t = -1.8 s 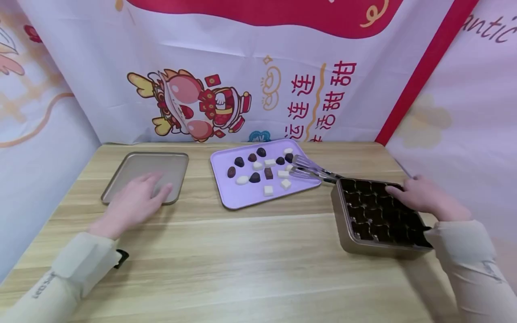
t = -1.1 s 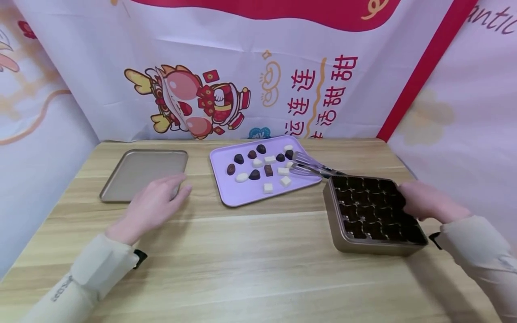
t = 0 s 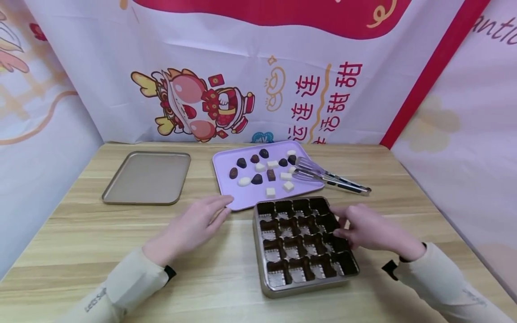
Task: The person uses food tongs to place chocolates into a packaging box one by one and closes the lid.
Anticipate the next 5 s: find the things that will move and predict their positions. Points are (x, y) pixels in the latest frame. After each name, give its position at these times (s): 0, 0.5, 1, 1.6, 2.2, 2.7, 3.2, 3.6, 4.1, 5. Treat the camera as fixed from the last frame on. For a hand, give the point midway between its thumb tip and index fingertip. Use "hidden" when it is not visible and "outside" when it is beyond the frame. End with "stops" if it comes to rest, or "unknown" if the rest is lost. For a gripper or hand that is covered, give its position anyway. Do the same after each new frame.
square metal chocolate box with compartments: (305, 246) (281, 249) (268, 251) (263, 253) stops
metal food tongs: (330, 178) (330, 178) (330, 178) (330, 178) (330, 178) (328, 175) (328, 175) (326, 162) (320, 174) (315, 179)
right hand: (329, 229) (310, 233) (298, 234) (338, 176) (334, 172) (332, 185) (331, 185) (333, 170) (323, 181) (317, 188)

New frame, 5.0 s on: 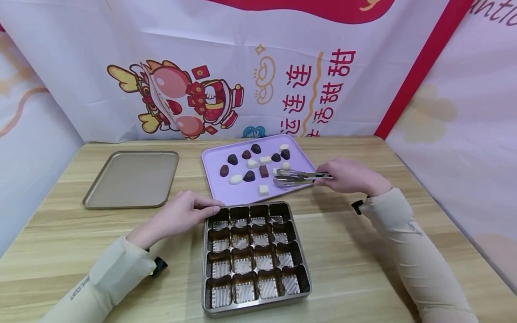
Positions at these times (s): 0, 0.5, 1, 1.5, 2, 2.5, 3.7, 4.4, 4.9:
metal food tongs: (309, 177) (307, 174) (308, 170) (316, 173) (312, 178) (311, 174) (295, 174) (252, 205) (258, 205)
square white chocolate: (280, 182) (278, 181) (280, 183) (286, 176) (284, 178) (284, 173) (268, 172) (222, 213) (224, 226)
right hand: (312, 184) (311, 181) (313, 178) (321, 181) (319, 185) (319, 182) (302, 181) (264, 209) (266, 208)

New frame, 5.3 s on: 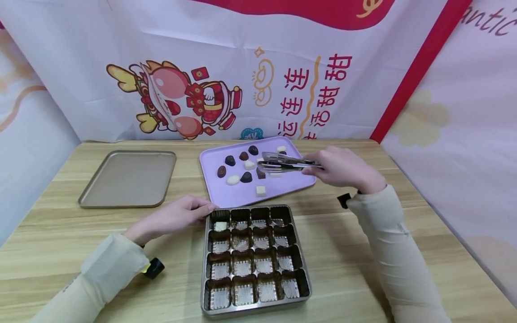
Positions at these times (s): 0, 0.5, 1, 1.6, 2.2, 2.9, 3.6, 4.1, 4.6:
metal food tongs: (294, 163) (288, 178) (286, 182) (284, 179) (274, 185) (272, 203) (302, 162) (300, 165) (299, 168)
square white chocolate: (261, 190) (261, 190) (261, 188) (259, 183) (241, 188) (240, 210) (242, 225) stops
right hand: (298, 172) (290, 184) (288, 187) (287, 186) (278, 189) (281, 209) (304, 167) (299, 170) (300, 174)

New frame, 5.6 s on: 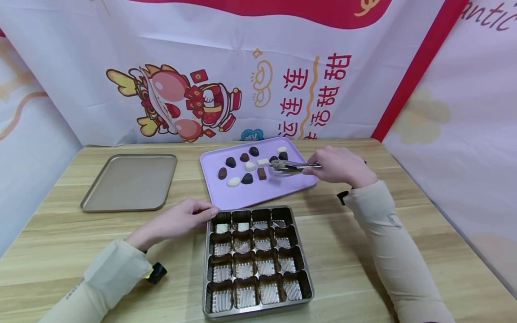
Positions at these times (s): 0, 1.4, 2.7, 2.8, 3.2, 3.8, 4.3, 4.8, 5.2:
metal food tongs: (302, 167) (289, 201) (308, 160) (308, 161) (309, 162) (308, 163) (309, 164) (311, 164) (314, 176)
rectangular white chocolate: (277, 167) (261, 214) (261, 223) stops
small rounded white chocolate: (285, 168) (285, 168) (285, 168) (285, 168) (285, 168) (285, 167) (285, 167) (285, 166) (282, 181)
right hand: (301, 173) (294, 207) (312, 166) (311, 167) (311, 168) (309, 171) (310, 172) (310, 172) (319, 186)

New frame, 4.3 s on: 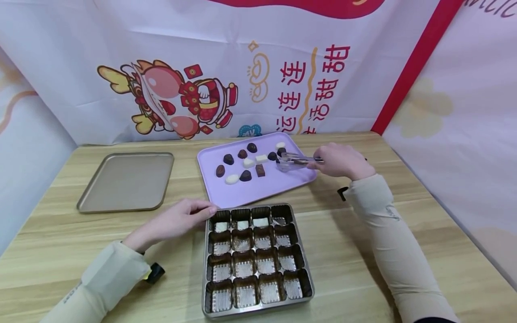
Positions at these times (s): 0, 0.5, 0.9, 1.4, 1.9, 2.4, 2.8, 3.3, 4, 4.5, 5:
metal food tongs: (308, 161) (310, 161) (312, 173) (312, 197) (312, 194) (307, 159) (294, 157) (285, 166) (281, 173) stops
small rounded white chocolate: (284, 163) (283, 162) (280, 178) (279, 208) (279, 220) stops
right hand: (308, 168) (309, 168) (318, 183) (321, 204) (322, 203) (312, 167) (298, 165) (289, 175) (284, 180) (287, 180) (290, 180)

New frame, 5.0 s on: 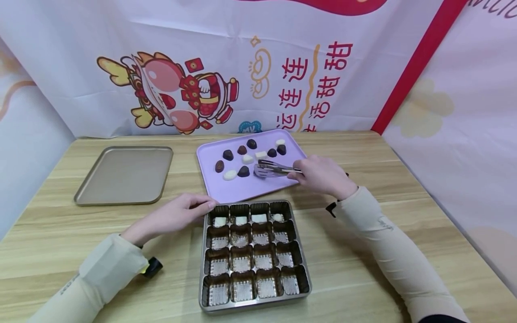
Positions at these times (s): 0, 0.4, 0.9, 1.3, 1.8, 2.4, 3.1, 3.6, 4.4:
metal food tongs: (284, 170) (282, 169) (274, 175) (262, 196) (250, 220) (249, 222) (256, 206) (290, 152) (301, 153)
rectangular brown chocolate: (261, 169) (257, 167) (244, 175) (229, 199) (219, 229) (219, 238) stops
right hand: (290, 177) (287, 177) (282, 182) (273, 201) (269, 221) (266, 223) (268, 208) (293, 159) (304, 163)

